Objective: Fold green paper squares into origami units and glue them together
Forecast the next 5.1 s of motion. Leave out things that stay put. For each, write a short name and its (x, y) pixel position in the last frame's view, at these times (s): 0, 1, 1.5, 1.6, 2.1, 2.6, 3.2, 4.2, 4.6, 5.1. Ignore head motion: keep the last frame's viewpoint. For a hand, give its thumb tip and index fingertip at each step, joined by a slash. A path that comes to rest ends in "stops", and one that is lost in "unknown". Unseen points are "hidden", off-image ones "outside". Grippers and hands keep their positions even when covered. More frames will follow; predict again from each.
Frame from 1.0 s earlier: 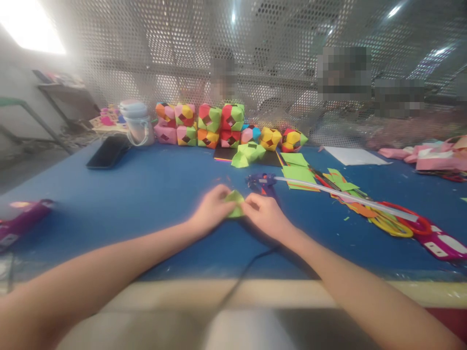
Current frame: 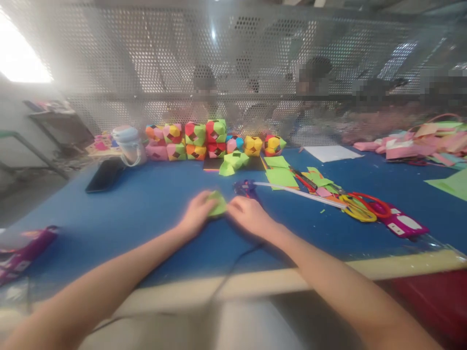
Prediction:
folded green origami unit: (217, 204) (213, 215) (219, 195) (219, 198) (218, 209) (220, 211) (221, 210) (221, 207) (218, 207) (217, 209)
folded green origami unit: (226, 169) (225, 167) (198, 186) (199, 195) (202, 209) (206, 215) (204, 212) (209, 207) stops
left hand: (218, 201)/(218, 200) (224, 166)/(223, 167) (199, 191)/(196, 185) (197, 198)/(197, 194) (199, 210)/(204, 193) (204, 215)/(210, 208) (200, 218)/(210, 207) (208, 214)/(209, 204) (209, 214)/(212, 203) (210, 215)/(214, 204)
right hand: (227, 206)/(230, 212) (221, 210)/(223, 214) (227, 200)/(227, 199) (229, 202)/(226, 202) (221, 214)/(219, 201) (222, 217)/(222, 199) (227, 215)/(218, 204) (225, 214)/(221, 204) (222, 215)/(217, 205) (218, 217)/(214, 206)

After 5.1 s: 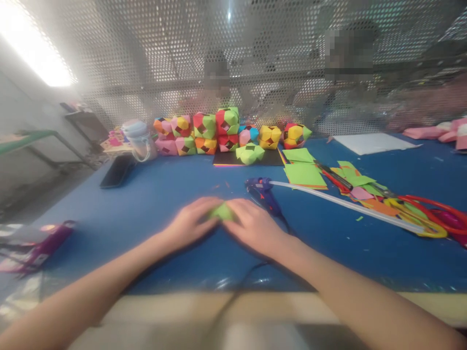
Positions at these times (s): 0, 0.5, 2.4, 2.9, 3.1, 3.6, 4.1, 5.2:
folded green origami unit: (225, 212) (227, 169) (240, 164) stops
folded green origami unit: (218, 212) (219, 168) (229, 164) stops
blue hot glue gun: (261, 191) (261, 191) (170, 167) (170, 163) (169, 167) stops
green paper square: (304, 175) (304, 175) (304, 175) (304, 175) (304, 175) (297, 174) (296, 177) (279, 203)
left hand: (217, 218)/(223, 205) (220, 172)/(223, 163) unknown
right hand: (226, 222)/(222, 208) (252, 241)/(255, 241) (162, 175)/(165, 182) (165, 174)/(170, 179) (191, 184)/(194, 183) (289, 189)/(287, 193) (296, 186)/(300, 194) (291, 193)/(301, 200)

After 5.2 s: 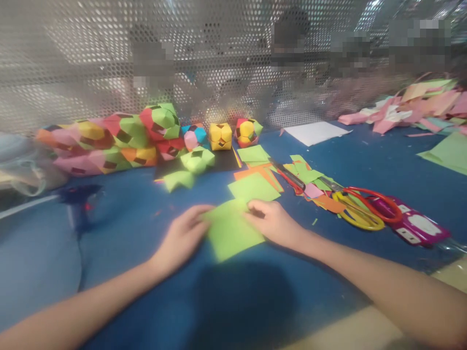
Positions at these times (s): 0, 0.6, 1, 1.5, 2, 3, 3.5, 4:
green paper square: (233, 229) (232, 227) (232, 232) (225, 241) stops
left hand: (210, 219)/(213, 210) (197, 204)/(201, 211) (210, 223)/(212, 210) (207, 223)/(213, 222) (203, 222)/(211, 225) stops
right hand: (244, 214)/(256, 221) (243, 212)/(261, 217) (242, 218)/(260, 222) (243, 239)/(235, 243) (239, 250)/(237, 253) (240, 254)/(237, 257) (241, 256)/(238, 257) (241, 258)/(242, 260)

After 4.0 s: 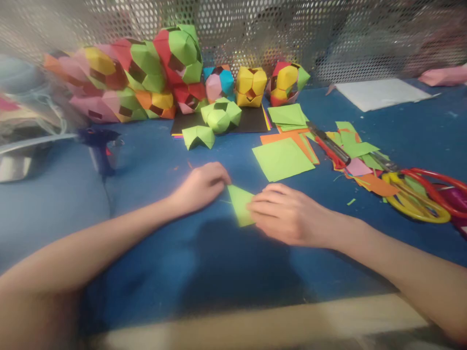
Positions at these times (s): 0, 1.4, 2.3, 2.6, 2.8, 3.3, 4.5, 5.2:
green paper square: (242, 204) (245, 203) (247, 204) (254, 206) (255, 206) (251, 207) (242, 209) (257, 211)
left hand: (221, 181)/(229, 187) (233, 211)/(232, 214) (236, 208)/(231, 212) (233, 206)/(230, 212) (234, 206)/(230, 212) (236, 208)/(236, 210) (230, 206)/(228, 204) (249, 228)/(249, 198)
right hand: (258, 222)/(257, 223) (259, 224)/(266, 226) (261, 220)/(268, 226) (285, 218)/(308, 227) (284, 201)/(291, 211) (270, 210)/(260, 214) (251, 230)/(237, 197) (268, 181)/(271, 161)

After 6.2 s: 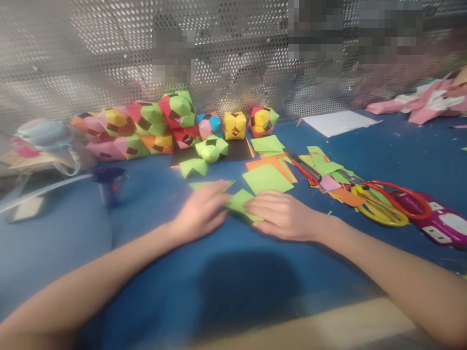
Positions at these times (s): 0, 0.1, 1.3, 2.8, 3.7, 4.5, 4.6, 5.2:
green paper square: (242, 203) (242, 204) (237, 207) (238, 224) stops
left hand: (222, 211)/(230, 198) (223, 215)/(231, 208) (220, 204)/(224, 202) (218, 207)/(224, 210) stops
right hand: (255, 223)/(247, 214) (254, 226)/(247, 216) (251, 208)/(254, 213) (256, 222)/(243, 223) (255, 230)/(243, 230) (253, 236)/(245, 233) stops

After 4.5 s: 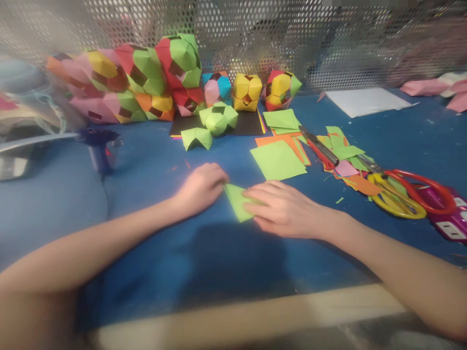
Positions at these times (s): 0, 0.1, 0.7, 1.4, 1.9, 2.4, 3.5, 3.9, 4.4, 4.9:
green paper square: (239, 202) (239, 202) (238, 202) (240, 204) (242, 201) (241, 201) (250, 203) (253, 202) (246, 197) (247, 202)

